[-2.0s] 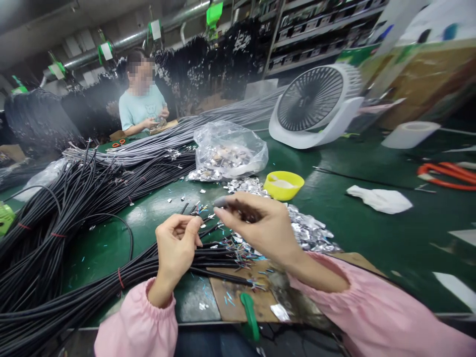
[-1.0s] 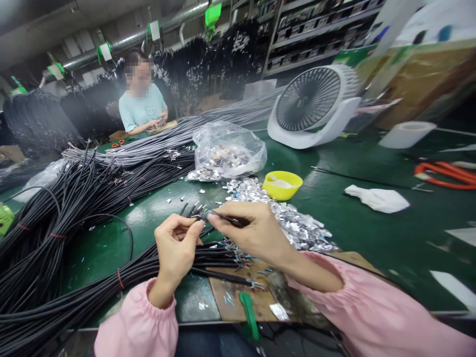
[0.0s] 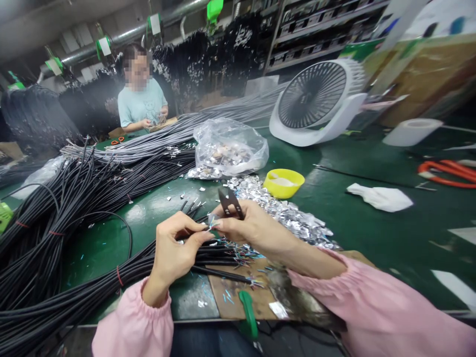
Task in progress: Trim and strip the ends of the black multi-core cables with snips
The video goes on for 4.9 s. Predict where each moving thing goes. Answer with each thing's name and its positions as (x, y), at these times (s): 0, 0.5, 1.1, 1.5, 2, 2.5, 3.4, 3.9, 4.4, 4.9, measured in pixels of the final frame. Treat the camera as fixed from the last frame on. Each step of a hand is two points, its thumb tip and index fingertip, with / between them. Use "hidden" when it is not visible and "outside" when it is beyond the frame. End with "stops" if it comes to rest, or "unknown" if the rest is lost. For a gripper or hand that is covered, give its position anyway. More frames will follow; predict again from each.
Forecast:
dark metal snips: (231, 203) (233, 213) (232, 225) (231, 225) (232, 224) (233, 224) (236, 217) (227, 220) (233, 213) (234, 224)
black multi-core cable: (197, 231) (183, 224) (187, 224) (188, 225) (187, 225) (188, 225) (195, 224) (193, 226) (188, 224) (185, 226)
left hand: (211, 230)/(208, 237) (189, 220)/(189, 232) (190, 222)/(190, 233) (190, 223)/(190, 234) (189, 222)/(192, 233) (189, 221)/(194, 230) (203, 223)/(201, 231) (199, 223)/(201, 225) (193, 222)/(194, 227) (184, 222)/(187, 234)
right hand: (212, 222)/(216, 226) (210, 211)/(203, 203) (208, 218)/(196, 221) (208, 217)/(196, 220) (206, 217)/(196, 223) (205, 215)/(196, 221) (208, 212)/(212, 217) (218, 213)/(209, 217) (208, 212)/(206, 208) (207, 216)/(198, 220)

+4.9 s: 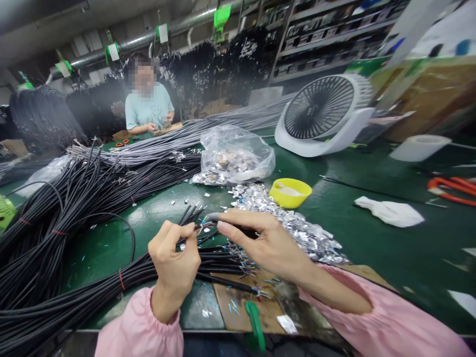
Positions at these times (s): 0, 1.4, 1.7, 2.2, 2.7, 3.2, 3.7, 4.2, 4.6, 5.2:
dark metal snips: (244, 231) (236, 238) (234, 232) (232, 226) (228, 219) (267, 197) (264, 208) (241, 232) (250, 226) (250, 217)
black multi-core cable: (193, 231) (203, 230) (204, 231) (205, 230) (201, 229) (198, 230) (199, 232) (199, 228) (201, 228) (204, 230)
left hand: (191, 227)/(194, 239) (207, 230)/(210, 236) (204, 232)/(210, 237) (205, 229)/(213, 234) (203, 226)/(212, 234) (204, 226)/(210, 234) (207, 228)/(210, 235) (205, 228)/(206, 233) (204, 229)/(203, 237) (208, 231)/(209, 237)
right hand: (216, 222)/(206, 226) (228, 222)/(218, 228) (235, 224)/(219, 226) (221, 224)/(226, 231) (241, 216)/(227, 216) (237, 200)/(238, 208) (252, 207)/(237, 209) (234, 219)/(218, 221) (223, 220)/(220, 225) (220, 225)/(207, 208)

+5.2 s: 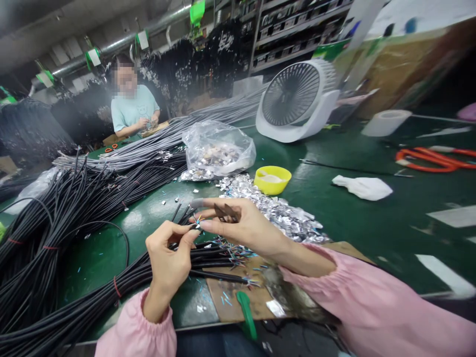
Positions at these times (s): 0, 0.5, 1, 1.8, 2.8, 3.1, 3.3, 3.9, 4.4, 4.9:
dark metal snips: (227, 212) (221, 213) (270, 168) (243, 168) (223, 214) (222, 218) (222, 221) (227, 225) (224, 224) (231, 221)
black multi-core cable: (188, 229) (177, 223) (177, 219) hidden hidden hidden hidden hidden hidden hidden
left hand: (193, 230)/(194, 236) (183, 224)/(182, 229) (183, 215)/(186, 228) (191, 229)/(193, 229) (186, 221)/(192, 221) (191, 226)/(197, 223) (192, 225)/(198, 222) (186, 222)/(197, 235) (187, 220)/(194, 224) (192, 218)/(191, 245)
right hand: (200, 223)/(188, 208) (211, 213)/(196, 207) (262, 176)/(269, 170) (228, 172)/(229, 167) (199, 213)/(199, 218) (202, 214)/(202, 224) (207, 214)/(199, 221) (204, 220)/(195, 222) (199, 216)/(191, 218) (203, 218)/(197, 218)

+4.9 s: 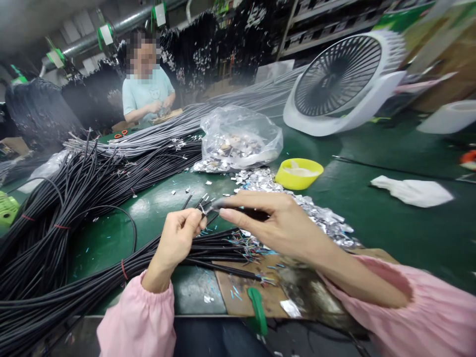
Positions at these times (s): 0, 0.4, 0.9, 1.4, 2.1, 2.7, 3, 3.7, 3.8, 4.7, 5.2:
dark metal snips: (251, 213) (241, 225) (234, 230) (242, 217) (237, 220) (239, 219) (239, 219) (240, 233) (239, 233) (230, 201) (234, 208)
black multi-core cable: (199, 213) (213, 232) (218, 239) (217, 234) (212, 229) (215, 228) (217, 228) (219, 234) (218, 235) (196, 216) (192, 207)
left hand: (208, 208)/(202, 235) (216, 225)/(223, 241) (223, 237)/(222, 255) (221, 232)/(223, 252) (218, 230)/(219, 250) (218, 229)/(221, 244) (216, 228)/(223, 239) (219, 231)/(223, 241) (219, 232)/(223, 244) (195, 213)/(196, 226) (193, 209)/(198, 203)
right hand: (219, 209)/(212, 208) (242, 228)/(242, 244) (246, 237)/(249, 251) (235, 246)/(249, 246) (232, 238)/(234, 246) (230, 237)/(245, 243) (239, 233)/(245, 239) (243, 240)/(248, 247) (243, 241)/(249, 248) (205, 223)/(222, 226) (212, 203)/(207, 207)

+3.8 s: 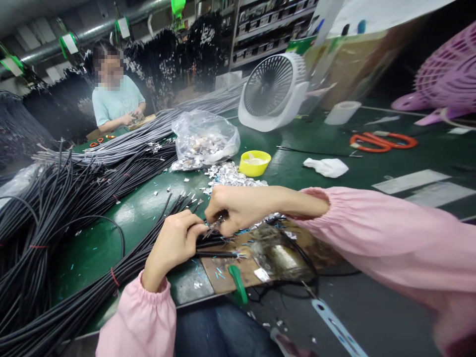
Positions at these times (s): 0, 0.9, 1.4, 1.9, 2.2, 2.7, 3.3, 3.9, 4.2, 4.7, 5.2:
dark metal snips: (217, 221) (205, 194) (210, 199) (209, 197) (208, 197) (199, 206) (206, 197) (210, 195) (206, 220) (213, 202) (213, 209)
black multi-core cable: (201, 226) (179, 212) (175, 205) (177, 206) (180, 211) (177, 212) (180, 212) (186, 218) (187, 223) (174, 212) (175, 215)
left hand: (201, 224)/(206, 234) (178, 210)/(181, 221) (176, 206)/(179, 200) (176, 206)/(181, 207) (182, 209)/(185, 214) (178, 211)/(181, 218) (186, 209)/(184, 220) (195, 215)/(196, 220) (195, 225)/(196, 228) (178, 209)/(179, 219) (179, 211)/(181, 221)
right hand: (222, 227)/(226, 232) (187, 217)/(202, 217) (191, 198)/(187, 202) (190, 199)/(189, 203) (188, 199)/(190, 208) (192, 206)/(197, 199) (189, 199)/(201, 212) (195, 205)/(202, 215) (217, 212)/(199, 217) (197, 200)/(186, 195) (192, 204)/(184, 211)

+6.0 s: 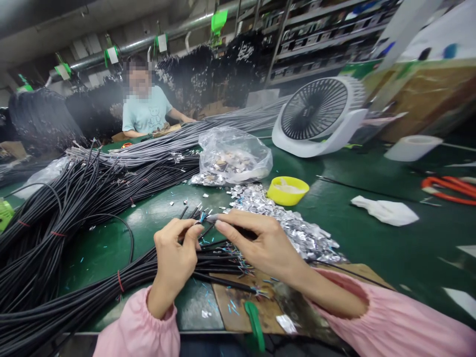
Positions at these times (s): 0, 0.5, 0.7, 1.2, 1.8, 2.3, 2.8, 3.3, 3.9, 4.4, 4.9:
dark metal snips: (239, 231) (231, 211) (226, 216) (233, 212) (229, 212) (228, 218) (230, 217) (246, 202) (234, 209) (243, 215) (244, 219)
black multi-core cable: (194, 226) (203, 232) (201, 228) (200, 228) (201, 227) (200, 228) (200, 226) (197, 223) (201, 226) stops
left hand: (197, 225)/(203, 230) (209, 230)/(211, 232) (207, 227)/(211, 238) (205, 227)/(204, 234) (205, 226)/(210, 235) (208, 226)/(206, 233) (206, 225)/(211, 232) (202, 222)/(206, 244) (208, 223)/(212, 241) (208, 226)/(207, 235) (209, 225)/(210, 238)
right hand: (217, 220)/(208, 227) (209, 217)/(219, 227) (210, 220)/(215, 226) (210, 214)/(217, 224) (210, 220)/(216, 225) (208, 217)/(218, 225) (207, 217)/(223, 227) (236, 201)/(228, 207) (218, 204)/(236, 223) (220, 217)/(222, 228) (221, 219)/(229, 234)

